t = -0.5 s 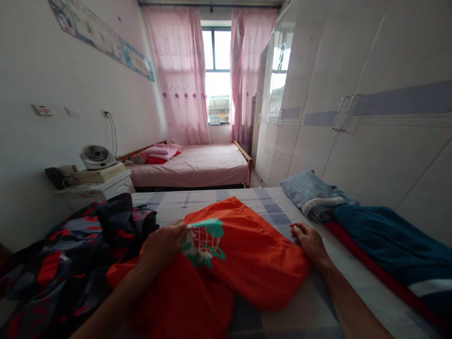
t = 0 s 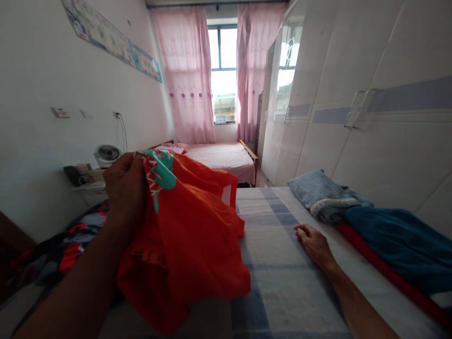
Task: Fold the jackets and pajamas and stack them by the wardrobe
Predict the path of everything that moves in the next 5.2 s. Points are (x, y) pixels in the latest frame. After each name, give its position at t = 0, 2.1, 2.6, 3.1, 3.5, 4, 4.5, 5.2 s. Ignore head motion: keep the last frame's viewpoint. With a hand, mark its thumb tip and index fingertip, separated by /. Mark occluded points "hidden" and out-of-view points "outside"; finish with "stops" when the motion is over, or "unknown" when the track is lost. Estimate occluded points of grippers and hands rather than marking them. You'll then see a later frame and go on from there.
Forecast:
orange garment with green print: (187, 235) (82, 243) stops
teal jacket with white stripes: (403, 247) hidden (319, 228) (238, 261) (244, 266) (250, 264) (226, 202) (195, 247)
left hand: (156, 163)/(163, 167) (198, 256)/(204, 246) (198, 256)/(205, 245) unknown

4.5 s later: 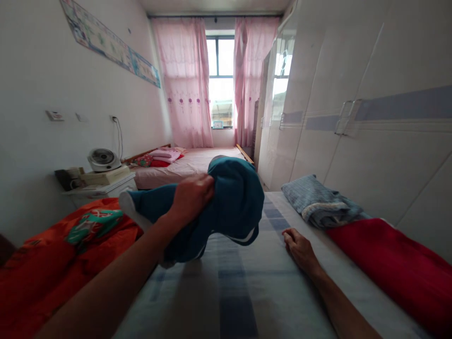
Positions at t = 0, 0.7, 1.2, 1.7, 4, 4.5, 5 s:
teal jacket with white stripes: (212, 207) (181, 251) (118, 240) (81, 234) (74, 232) stops
red jacket with dark sleeves: (399, 268) (399, 268) (399, 268) (399, 268) (344, 218) (229, 266) (234, 268)
left hand: (204, 177)/(203, 182) (188, 205)/(184, 202) unknown
right hand: (284, 235)/(282, 237) (284, 235)/(281, 237) (284, 235)/(282, 237) (284, 235)/(282, 237) (378, 136)/(374, 145) (295, 223)/(294, 231) (297, 236)/(295, 241)

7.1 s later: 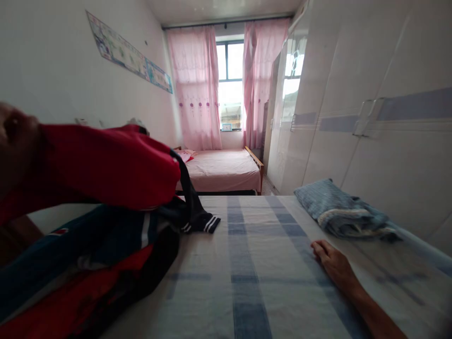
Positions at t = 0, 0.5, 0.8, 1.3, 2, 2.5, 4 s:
red jacket with dark sleeves: (168, 248) (123, 232) (110, 231) (139, 215) (149, 218) stops
light blue jacket with lace trim: (340, 212) (340, 212) (340, 212) (340, 212) (340, 212) (333, 208) (330, 247)
right hand: (314, 245)/(313, 250) (313, 245)/(313, 250) (313, 245)/(313, 250) (312, 244)/(312, 252) (318, 240)/(314, 242) (348, 208)/(356, 213) (352, 264)/(355, 263)

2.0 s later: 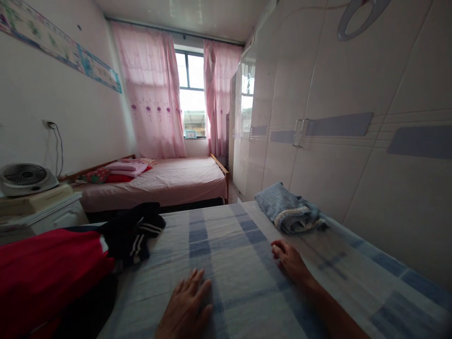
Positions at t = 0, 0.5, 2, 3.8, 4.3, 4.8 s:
light blue jacket with lace trim: (287, 209) (285, 208) (285, 246) (206, 278) (182, 280) (179, 295)
left hand: (205, 304)/(211, 282) (204, 308)/(211, 285) (268, 244)/(270, 243) (184, 253)/(181, 248) (149, 196)/(150, 205) (112, 246)/(124, 243)
right hand: (276, 243)/(273, 245) (295, 207)/(301, 210) (302, 258)/(304, 257) (345, 245)/(340, 242) (316, 248)/(315, 245) (272, 259)/(266, 242)

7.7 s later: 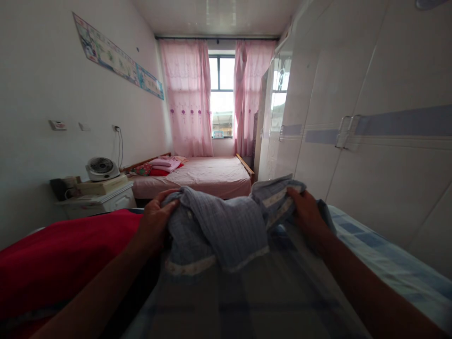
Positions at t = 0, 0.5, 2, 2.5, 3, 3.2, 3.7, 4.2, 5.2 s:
light blue jacket with lace trim: (226, 226) (245, 277) (250, 325) outside (249, 322) (249, 332) outside outside outside

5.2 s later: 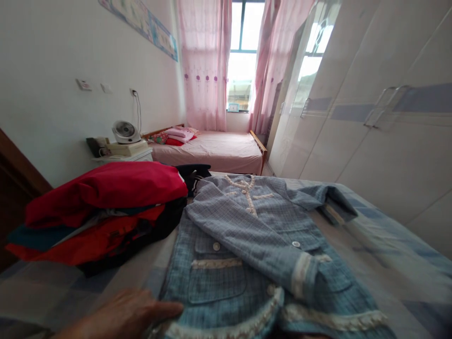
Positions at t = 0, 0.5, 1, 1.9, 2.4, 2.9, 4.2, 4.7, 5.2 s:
light blue jacket with lace trim: (258, 250) (253, 239) (253, 224) (252, 205) (240, 214) (248, 220) (242, 212) (257, 218) (264, 274)
left hand: (152, 338)/(176, 304) (211, 206)/(212, 195) (245, 213)/(246, 203) (248, 220)/(252, 212) unknown

